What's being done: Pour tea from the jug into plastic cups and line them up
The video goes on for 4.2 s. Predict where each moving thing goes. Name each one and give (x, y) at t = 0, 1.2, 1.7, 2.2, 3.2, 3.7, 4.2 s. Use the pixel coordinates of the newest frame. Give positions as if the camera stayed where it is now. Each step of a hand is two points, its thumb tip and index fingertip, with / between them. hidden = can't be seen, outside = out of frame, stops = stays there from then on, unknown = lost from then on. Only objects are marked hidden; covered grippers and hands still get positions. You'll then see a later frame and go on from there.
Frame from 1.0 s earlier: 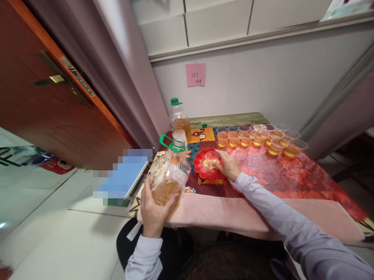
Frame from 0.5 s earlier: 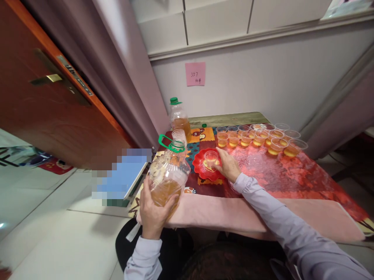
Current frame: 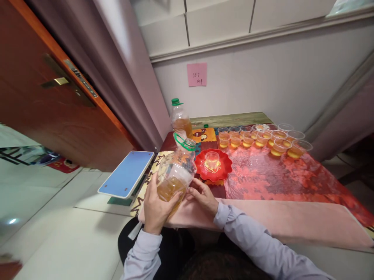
left hand: (179, 190)/(157, 172) (178, 187)/(169, 160) (179, 182)/(173, 157) (180, 177)/(172, 156) (182, 178)/(176, 151) stops
right hand: (188, 189)/(185, 178) (195, 185)/(189, 178) (198, 181)/(190, 176) stops

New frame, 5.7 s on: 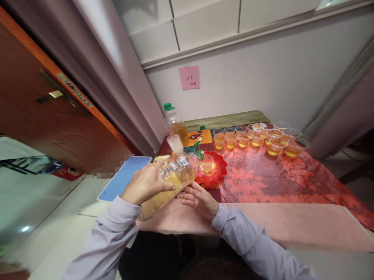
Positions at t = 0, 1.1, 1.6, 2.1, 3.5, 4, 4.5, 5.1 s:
open clear tea jug with green handle: (170, 182) (170, 182) (171, 182) (170, 182) (170, 180) (171, 180) (163, 182) (158, 183)
left hand: (174, 186)/(169, 158) (175, 185)/(170, 158) (175, 185)/(170, 158) (176, 185)/(172, 158) (175, 184)/(172, 156) (174, 187)/(165, 159) (162, 195)/(143, 176) (161, 199)/(137, 183)
right hand: (191, 191)/(184, 181) (191, 191)/(184, 181) (191, 192)/(184, 180) (191, 192)/(184, 180) (191, 191)/(185, 180) (192, 190)/(187, 176) (190, 194)/(181, 183) (211, 164)/(214, 160)

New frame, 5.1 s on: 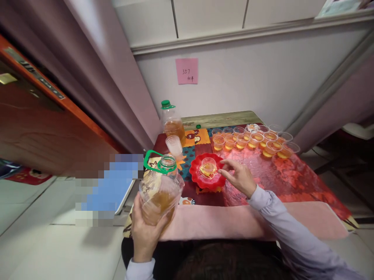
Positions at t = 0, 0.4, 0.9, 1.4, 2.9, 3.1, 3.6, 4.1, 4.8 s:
clear plastic cup: (209, 167) (207, 166) (206, 166) (243, 148) (258, 149) stops
clear plastic cup: hidden hidden hidden hidden hidden (172, 145) (174, 143) (192, 139) (208, 167)
right hand: (218, 170)/(219, 165) (203, 170)/(208, 158) (202, 171)/(206, 159) (237, 149)/(245, 143) (185, 146)/(181, 142) (175, 148)/(171, 144) (176, 146)/(175, 146) (195, 143)/(197, 145) (212, 168)/(211, 160)

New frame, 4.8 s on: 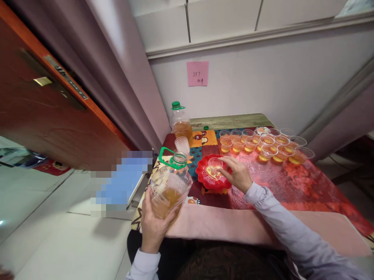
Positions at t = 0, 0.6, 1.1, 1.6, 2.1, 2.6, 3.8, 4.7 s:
open clear tea jug with green handle: (170, 189) (178, 189) (181, 189) (182, 182) (182, 181) (182, 179) (185, 177) (185, 175)
left hand: (174, 205)/(148, 187) (180, 199)/(161, 177) (182, 195)/(169, 169) (182, 192)/(173, 164) (182, 188)/(173, 162) (182, 187)/(175, 161) (183, 185)/(178, 159) (184, 184)/(178, 159)
right hand: (218, 168)/(218, 160) (199, 214)/(197, 200) (214, 211)/(211, 209) (214, 213)/(210, 212) stops

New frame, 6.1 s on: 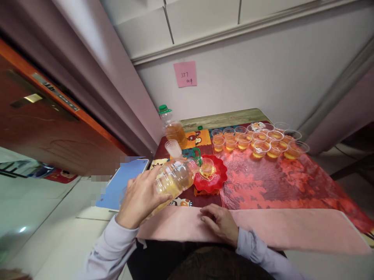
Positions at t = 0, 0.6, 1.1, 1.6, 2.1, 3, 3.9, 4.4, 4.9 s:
open clear tea jug with green handle: (169, 182) (170, 184) (172, 188) (171, 195) (172, 197) (168, 195) (168, 197) (170, 198) (169, 202)
clear plastic cup: (206, 166) (206, 166) (206, 166) (206, 166) (207, 168) (230, 153) (245, 152) stops
left hand: (168, 191)/(163, 167) (169, 193)/(164, 169) (172, 199)/(159, 174) (173, 211)/(152, 191) (175, 211)/(152, 193) (172, 211)/(146, 194) (171, 212)/(144, 197) (174, 214)/(146, 199) (172, 217)/(145, 202)
right hand: (203, 217)/(200, 214) (203, 217)/(200, 214) (203, 217)/(200, 215) (210, 204)/(206, 202) (203, 172)/(209, 158) (223, 155)/(230, 148) (242, 149)/(250, 141) (178, 148)/(175, 145) (176, 150)/(176, 149)

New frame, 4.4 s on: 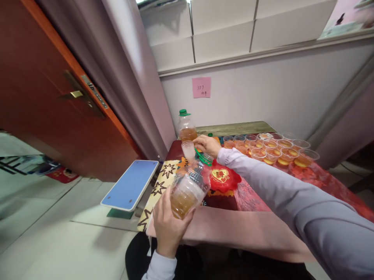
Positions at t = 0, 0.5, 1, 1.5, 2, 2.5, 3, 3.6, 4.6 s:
open clear tea jug with green handle: (191, 189) (190, 192) (189, 192) (189, 188) (187, 187) (190, 191) (190, 185) (192, 182) (193, 179)
clear plastic cup: hidden (189, 149) (186, 137) (219, 169) stops
left hand: (193, 205)/(169, 186) (192, 207)/(168, 188) (192, 207)/(167, 189) (192, 205)/(167, 187) (188, 200)/(169, 181) (192, 197)/(179, 172) (189, 192)/(181, 167) (192, 189)/(183, 166) (193, 186)/(188, 161)
right hand: (196, 145)/(192, 144) (191, 148)/(191, 148) (192, 138)/(193, 137) (224, 172)/(224, 173) (219, 200)/(220, 203) (213, 228)/(213, 229) stops

